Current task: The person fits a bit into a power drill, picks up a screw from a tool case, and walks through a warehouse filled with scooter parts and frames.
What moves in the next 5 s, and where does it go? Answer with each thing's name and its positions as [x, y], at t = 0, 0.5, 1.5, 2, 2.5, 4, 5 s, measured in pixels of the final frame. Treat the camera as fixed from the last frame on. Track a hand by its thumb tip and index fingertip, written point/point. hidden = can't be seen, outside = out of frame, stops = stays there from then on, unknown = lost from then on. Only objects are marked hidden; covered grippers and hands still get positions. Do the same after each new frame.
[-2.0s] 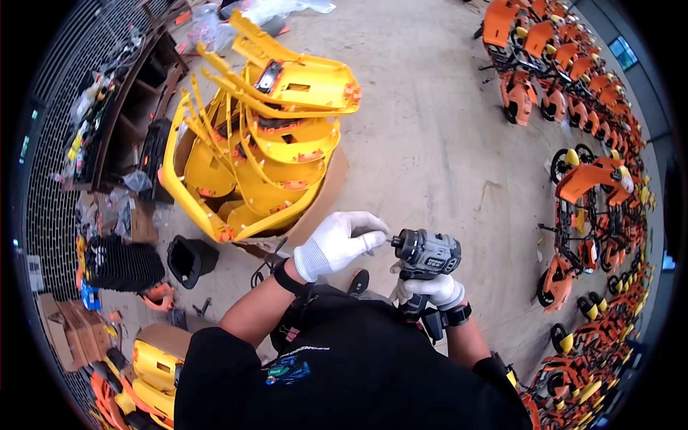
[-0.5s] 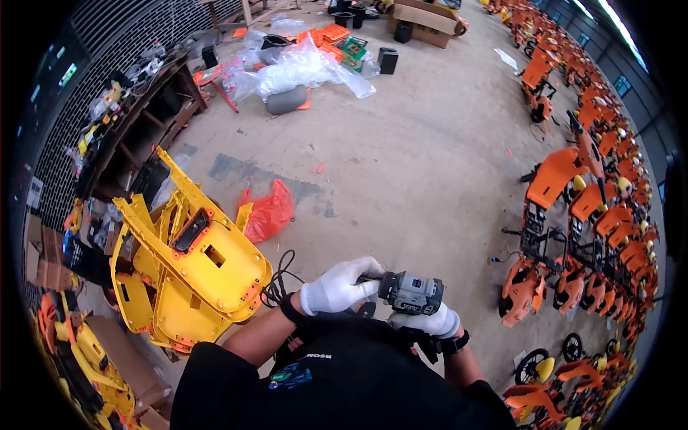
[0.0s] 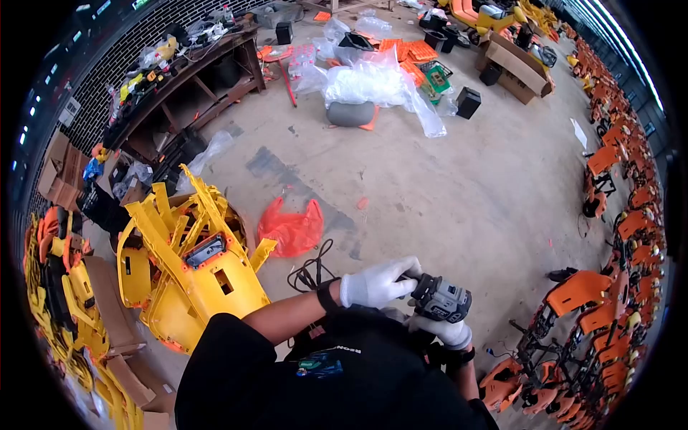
gray cordless drill: [442, 302] [438, 160] [305, 41] [244, 46] [195, 47] [143, 71] [138, 72]
dark metal driver bit: hidden hidden [277, 46] [222, 56] [180, 53] hidden hidden
left hand: [414, 280]/[416, 274] [408, 146]/[406, 145] [270, 47]/[272, 49] [224, 52]/[222, 56] [183, 50]/[180, 54] [130, 77]/[130, 80] [124, 79]/[127, 80]
right hand: [416, 321]/[415, 298] [430, 181]/[418, 164] [304, 50]/[294, 49] [245, 50]/[239, 60] [200, 48]/[193, 55] [142, 74]/[140, 77] [136, 78]/[135, 80]

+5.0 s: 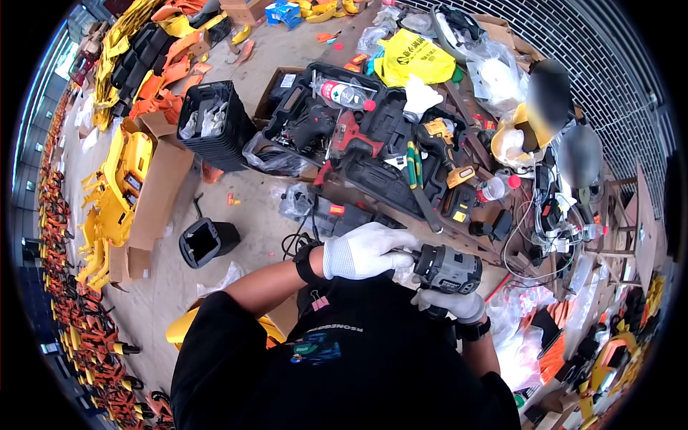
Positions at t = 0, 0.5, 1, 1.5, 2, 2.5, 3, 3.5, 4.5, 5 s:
gray cordless drill: [448, 273] [440, 278] [430, 281] [413, 270] [437, 245] [433, 264] [432, 269] [440, 279] [453, 292] [448, 285]
black cordless drill: [312, 125] [312, 125] [312, 125] [312, 125] [312, 125] [312, 125] [312, 125] [312, 125] [320, 122] [344, 120]
left hand: [410, 260]/[414, 246] [398, 267]/[405, 253] [371, 274]/[378, 262] [349, 257]/[357, 246] [308, 187]/[322, 182] [356, 179]/[352, 189] [357, 180]/[356, 185] [326, 173]/[327, 177] [312, 139]/[305, 133] [335, 138]/[326, 137]
right hand: [424, 294]/[421, 274] [415, 301]/[412, 275] [404, 307]/[399, 279] [389, 296]/[385, 269] [414, 263]/[415, 249] [409, 277]/[412, 263] [408, 279]/[414, 265] [418, 283]/[421, 272] [432, 290]/[433, 281] [427, 287]/[430, 279]

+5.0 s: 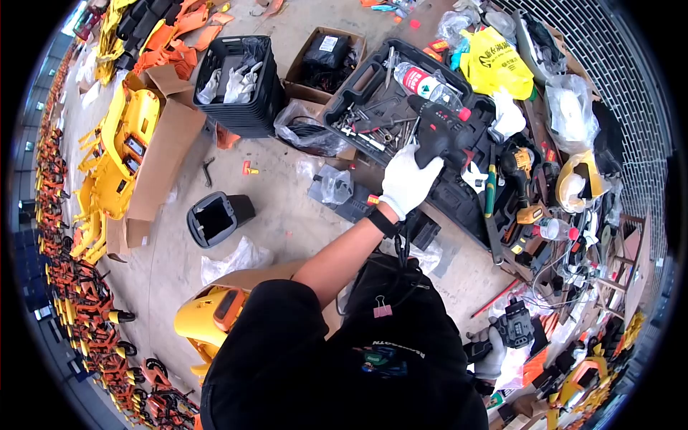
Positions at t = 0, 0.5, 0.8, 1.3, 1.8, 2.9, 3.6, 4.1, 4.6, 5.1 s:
gray cordless drill: [511, 328] [514, 324] [514, 321] [512, 296] [474, 230] [466, 203] stops
black cordless drill: [439, 129] [420, 110] [422, 105] [410, 103] stops
red impact wrench: [442, 144] [442, 144] [442, 144] [442, 144] [442, 144] [442, 144] [449, 112] [442, 125] [414, 132] [410, 128]
red-handled ratchet wrench: [418, 186] [418, 186] [418, 186] [418, 186] [418, 186] [418, 186] [458, 161] [481, 145] [418, 175] [413, 178]
left hand: [441, 160]/[421, 148] [435, 128]/[414, 127] [442, 124]/[412, 117] [405, 138]/[404, 131] [337, 201]/[345, 193] [263, 220]/[265, 211] [227, 117]/[235, 123] [247, 114]/[259, 118] [259, 101]/[264, 112] [241, 121]/[246, 124]
right hand: [492, 326]/[492, 316] [492, 324]/[492, 314] [493, 322]/[495, 311] [493, 301]/[500, 289] [472, 247]/[490, 224] [420, 198]/[412, 204] [470, 102]/[473, 114] [499, 138]/[493, 150] [417, 184]/[419, 188] [405, 149]/[428, 144]

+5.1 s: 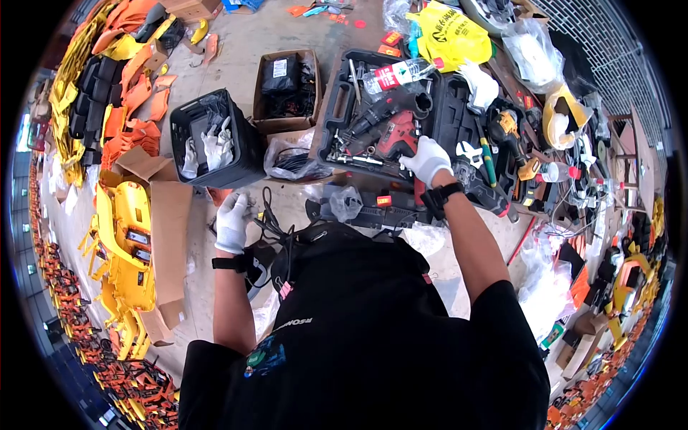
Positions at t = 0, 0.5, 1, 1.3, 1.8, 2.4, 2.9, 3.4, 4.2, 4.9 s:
gray cordless drill: [473, 183] [473, 183] [473, 183] [473, 183] [473, 183] [464, 183] [495, 224] [492, 257] [488, 255] [478, 251]
red impact wrench: [399, 134] [407, 163] [417, 162] [452, 129] [463, 115] [462, 128] stops
left hand: [242, 191]/[248, 191] [246, 194]/[253, 194] [251, 189]/[258, 190] [251, 188]/[258, 186] [250, 192]/[258, 193] [255, 196]/[260, 193] [256, 200]/[262, 192] [278, 171]/[282, 163] [361, 151]/[367, 149] [367, 166]/[375, 161]
right hand: [402, 157]/[420, 143] [416, 189]/[432, 166] [423, 187]/[441, 172] [459, 154]/[474, 144] [477, 132]/[483, 115] [477, 203]/[486, 188] [482, 239]/[484, 237] [474, 266]/[470, 264] [472, 260]/[468, 247] [464, 258]/[461, 250]

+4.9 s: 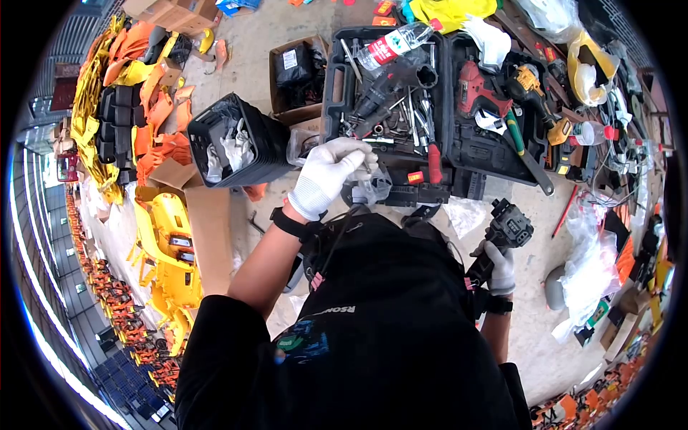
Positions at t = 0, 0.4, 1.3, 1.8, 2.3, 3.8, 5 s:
gray cordless drill: [505, 232] [498, 243] [479, 147] [481, 152] stops
dark metal driver bit: hidden [362, 144] [329, 171] [320, 187] [318, 187] [317, 180] [322, 179]
left hand: [359, 152]/[369, 145] [350, 130]/[355, 133] [319, 157]/[325, 159] [311, 168]/[317, 176] [311, 170]/[318, 178] [315, 183]/[320, 175] [321, 183]/[325, 173]
right hand: [489, 241]/[487, 230] [483, 252]/[483, 247] [489, 166]/[497, 143] [406, 146]/[400, 143] [420, 115]/[416, 113] [403, 129]/[401, 130] [387, 137]/[389, 137]

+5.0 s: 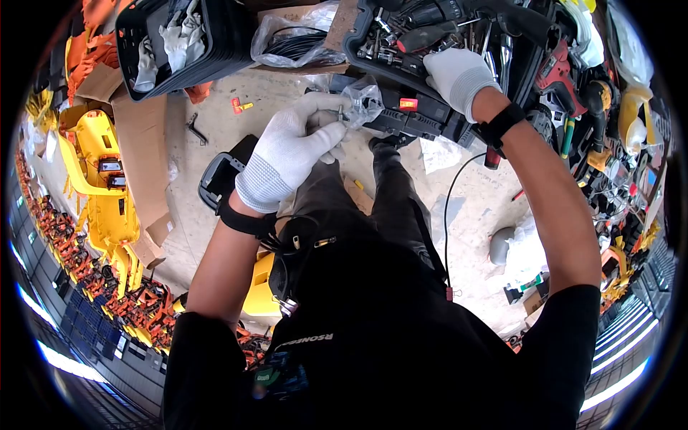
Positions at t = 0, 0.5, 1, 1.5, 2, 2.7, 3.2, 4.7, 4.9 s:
gray cordless drill: [527, 150] [527, 150] [527, 150] [527, 150] [527, 150] [527, 150] [538, 138] [566, 270] [569, 273]
dark metal driver bit: [341, 114] hidden hidden hidden [471, 100] hidden hidden hidden hidden
silver metal driver bit: hidden [461, 92] [456, 114] [474, 136] [487, 153] [517, 162] [502, 154] [594, 271] [605, 274]
left hand: [341, 123]/[345, 102] [403, 113]/[411, 106] [454, 123]/[454, 111] [467, 132]/[473, 118] [470, 109]/[472, 83] [518, 140]/[516, 144] [505, 128]/[499, 130] [611, 253]/[605, 244] [619, 261]/[613, 251]
right hand: [440, 68]/[438, 68] [478, 82]/[460, 67] [468, 112]/[456, 97] [465, 125]/[446, 109] [505, 161]/[495, 150] [557, 175]/[557, 168] [534, 163]/[556, 141] [547, 291]/[553, 268] [549, 296]/[553, 270]

